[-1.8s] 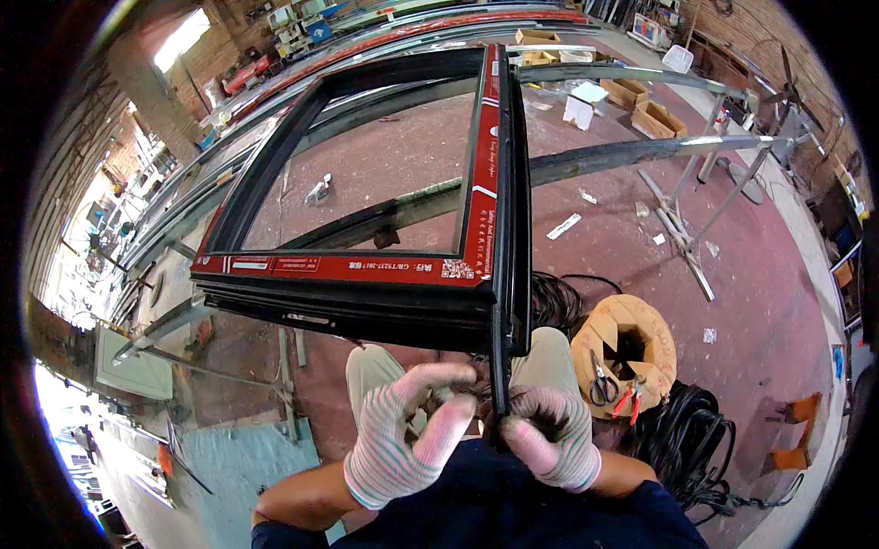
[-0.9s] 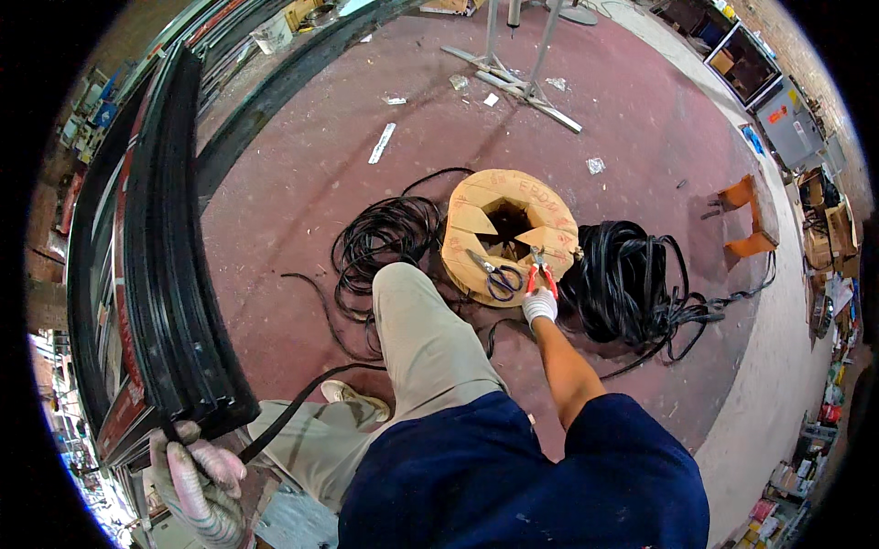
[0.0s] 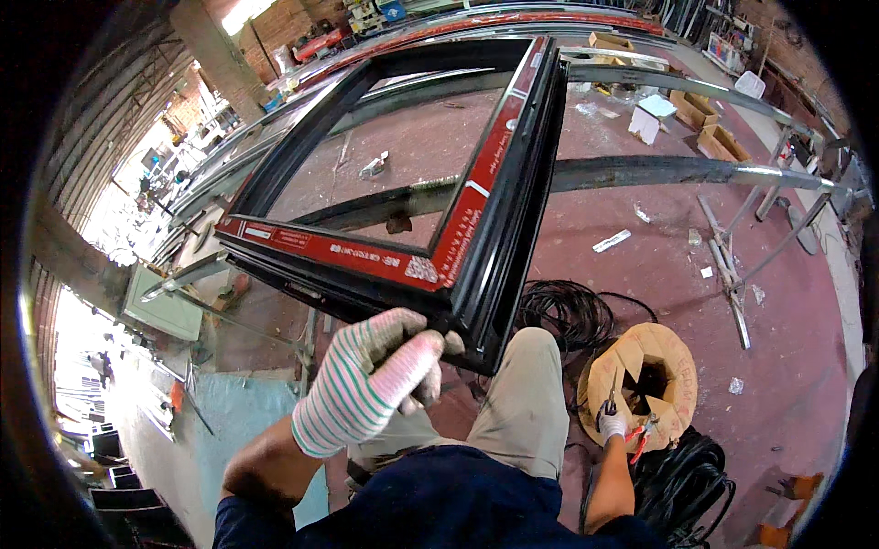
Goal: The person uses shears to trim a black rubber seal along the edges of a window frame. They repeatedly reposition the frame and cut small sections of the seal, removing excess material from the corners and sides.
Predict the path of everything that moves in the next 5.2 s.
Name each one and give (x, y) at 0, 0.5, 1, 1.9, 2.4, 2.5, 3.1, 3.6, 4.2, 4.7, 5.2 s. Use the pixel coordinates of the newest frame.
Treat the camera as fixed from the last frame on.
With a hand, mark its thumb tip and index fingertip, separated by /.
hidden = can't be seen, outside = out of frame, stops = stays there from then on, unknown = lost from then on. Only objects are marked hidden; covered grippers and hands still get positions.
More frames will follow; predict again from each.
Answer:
black-handled metal shears: (610, 404) (598, 408) (502, 421) (500, 428) (518, 447) (530, 452) (552, 416) (551, 415) (514, 314) (388, 275) (560, 177)
black rubber seal strip: (453, 343) (455, 332) (459, 336) (462, 340) (470, 367) (474, 382) (475, 396) (463, 401) (351, 227) (467, 212) (482, 192)
left hand: (430, 335)/(449, 351) (440, 342)/(456, 369) (439, 346)/(460, 371) (446, 355)/(465, 377) (456, 375)/(471, 400) (453, 391)/(465, 413) (475, 399)/(477, 388) (459, 410)/(466, 401) (392, 258)/(382, 231) (460, 222)/(460, 223) (491, 233)/(503, 208)
right hand: (603, 407)/(605, 412) (587, 443)/(577, 430) (537, 475)/(529, 472) (529, 485)/(519, 481) (531, 511)/(522, 484) (545, 510)/(531, 489) (548, 452)/(535, 439) (549, 443)/(528, 437) (486, 347)/(535, 328) (462, 316)/(492, 310) (548, 222)/(560, 235)

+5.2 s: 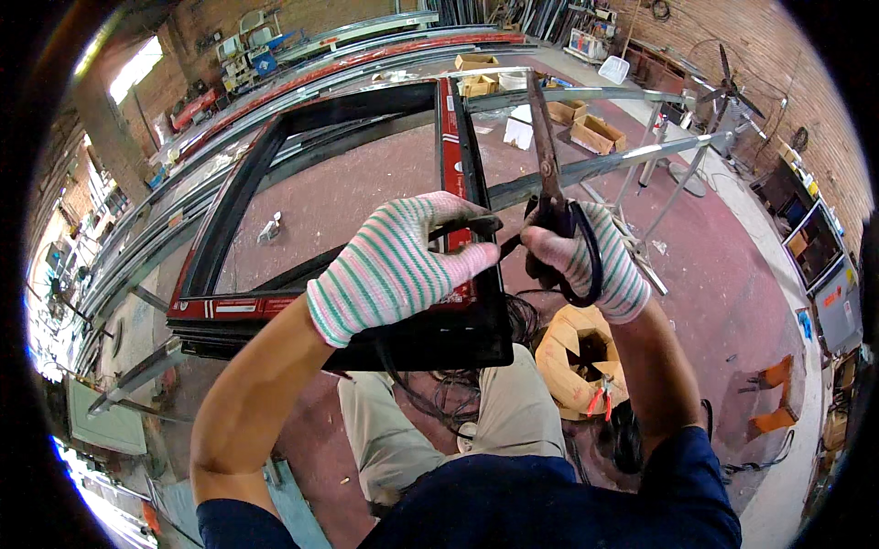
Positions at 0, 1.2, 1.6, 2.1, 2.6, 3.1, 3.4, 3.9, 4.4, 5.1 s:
black-handled metal shears: (556, 206) (575, 363) (586, 360) (594, 357) (590, 360) (587, 357) (585, 359) (585, 364) (586, 370) (582, 363)
black rubber seal strip: (470, 224) (485, 291) stops
left hand: (488, 253)/(483, 234) (487, 296)/(509, 284) (484, 298)/(509, 288) (482, 297)/(510, 286) (489, 291)/(511, 284) (487, 293)/(513, 283) (486, 290)/(513, 283) (485, 295)/(516, 290) (470, 297)/(508, 287) (471, 298)/(509, 285)
right hand: (524, 237)/(529, 244) (597, 388)/(577, 395) (594, 387)/(594, 383) (616, 376)/(589, 391) (612, 383)/(587, 403) (613, 374)/(582, 397) (605, 379)/(578, 400) (598, 390)/(577, 401) (597, 402)/(578, 400) (600, 384)/(573, 402)

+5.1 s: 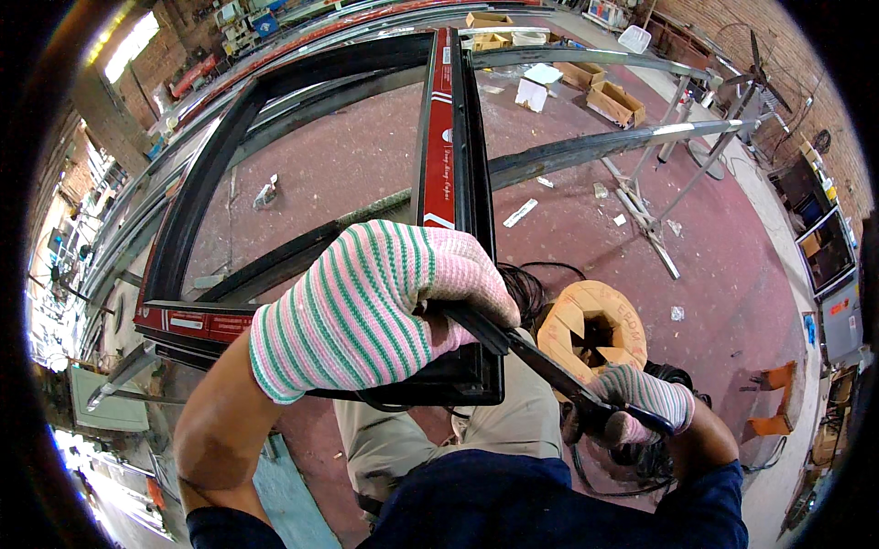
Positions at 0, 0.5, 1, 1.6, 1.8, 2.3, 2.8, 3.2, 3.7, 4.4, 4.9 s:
black-handled metal shears: (588, 398) (584, 401) (588, 396) (587, 399) (585, 403) (593, 394) (590, 400) (591, 400) (571, 421) (582, 436) (585, 441)
black rubber seal strip: (475, 325) (475, 324) (476, 329) (478, 319) (476, 315) (462, 340) (438, 351) (445, 357) (451, 336) (352, 322) hidden
left hand: (450, 329)/(503, 319) (467, 324)/(512, 322) (459, 328)/(513, 322) (463, 327)/(503, 317) (472, 328)/(494, 311) (469, 371)/(498, 326) (432, 404)/(479, 343) (443, 405)/(475, 352) (447, 381)/(500, 313) (468, 335)/(481, 325) unknown
right hand: (605, 438)/(572, 435) (593, 439)/(565, 437) (597, 437)/(570, 431) (606, 444)/(570, 438) (615, 436)/(562, 442) (631, 418)/(566, 442) (625, 427)/(561, 428) (623, 429)/(555, 421) (581, 455)/(550, 457) (618, 464)/(554, 469) (605, 480)/(569, 468)

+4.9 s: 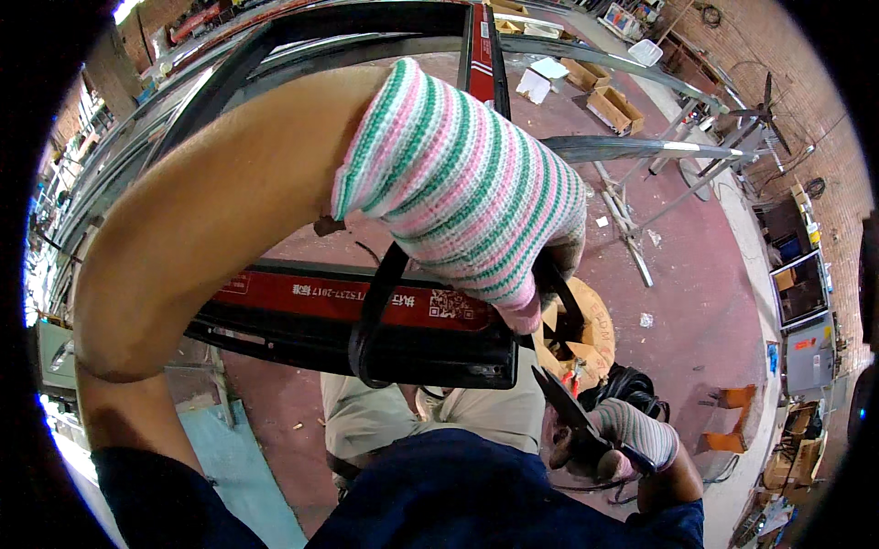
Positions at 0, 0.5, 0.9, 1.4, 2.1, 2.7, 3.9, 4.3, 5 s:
black-handled metal shears: (588, 431) (605, 412) (608, 413) (609, 413) (608, 409) (607, 409) (609, 408) (634, 415) (600, 401)
black rubber seal strip: hidden hidden hidden hidden hidden hidden hidden (557, 317) (509, 325)
right hand: (612, 467)/(565, 457) (611, 462)/(588, 445) (614, 465)/(582, 438) (613, 461)/(588, 441) (610, 441)/(588, 431) (608, 459)/(589, 430) (606, 452)/(597, 431) (621, 465)/(603, 439) (591, 428)/(568, 433)

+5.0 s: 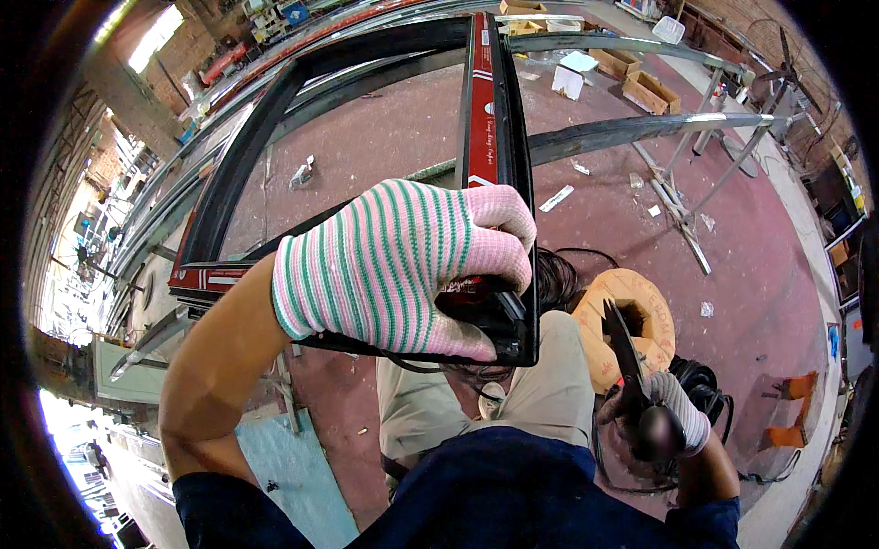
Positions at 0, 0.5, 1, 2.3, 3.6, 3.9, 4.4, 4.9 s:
black-handled metal shears: (632, 382) (638, 380) (631, 382) (630, 364) (609, 376) (596, 384) (538, 456) (508, 450)
black rubber seal strip: (500, 305) (517, 308) (505, 307) (460, 216) (412, 333) (432, 331) (440, 410) (410, 405)
left hand: (486, 348)/(511, 293) (503, 337)/(513, 292) (489, 336)/(506, 293) (470, 238)/(442, 165) (409, 316)/(423, 306) (412, 345)/(414, 329) (425, 416)/(427, 406) (396, 412)/(404, 406)
right hand: (623, 411)/(602, 418) (630, 390)/(609, 416) (625, 394)/(603, 416) (653, 383)/(590, 410) (631, 398)/(570, 416) (619, 411)/(555, 421) (521, 495)/(519, 470) (494, 485)/(498, 467)

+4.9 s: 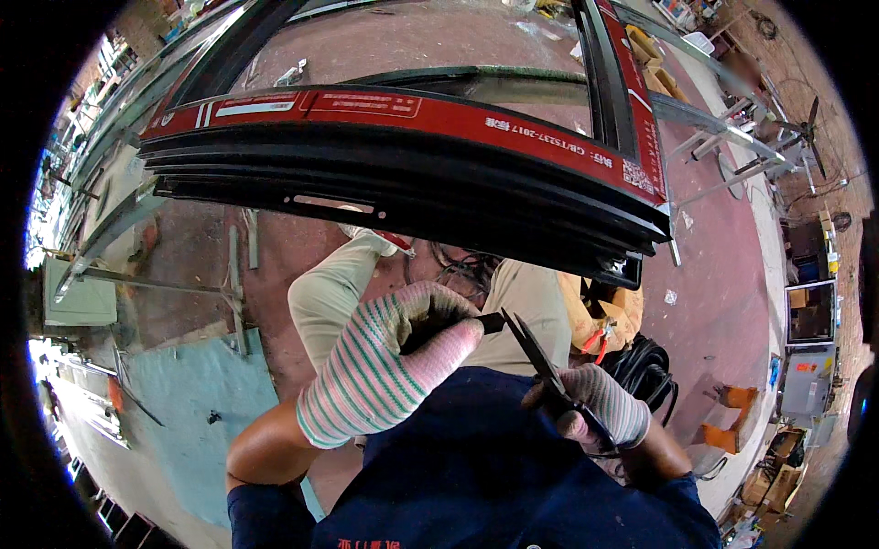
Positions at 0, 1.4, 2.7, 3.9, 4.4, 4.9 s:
black-handled metal shears: (556, 387) (552, 400) (551, 405) (547, 417) stops
black rubber seal strip: (488, 324) (472, 350) (474, 357) (438, 374) (434, 381) (431, 379)
left hand: (474, 332)/(472, 325) (462, 358)/(458, 354) (471, 369)/(462, 362) (469, 396)/(464, 369) (471, 405)/(457, 380) (466, 401)/(454, 380)
right hand: (550, 426)/(533, 407) (556, 433)/(546, 415) (557, 432)/(544, 428) (552, 458)/(536, 426) (558, 476)/(547, 422) (551, 458)/(546, 431)

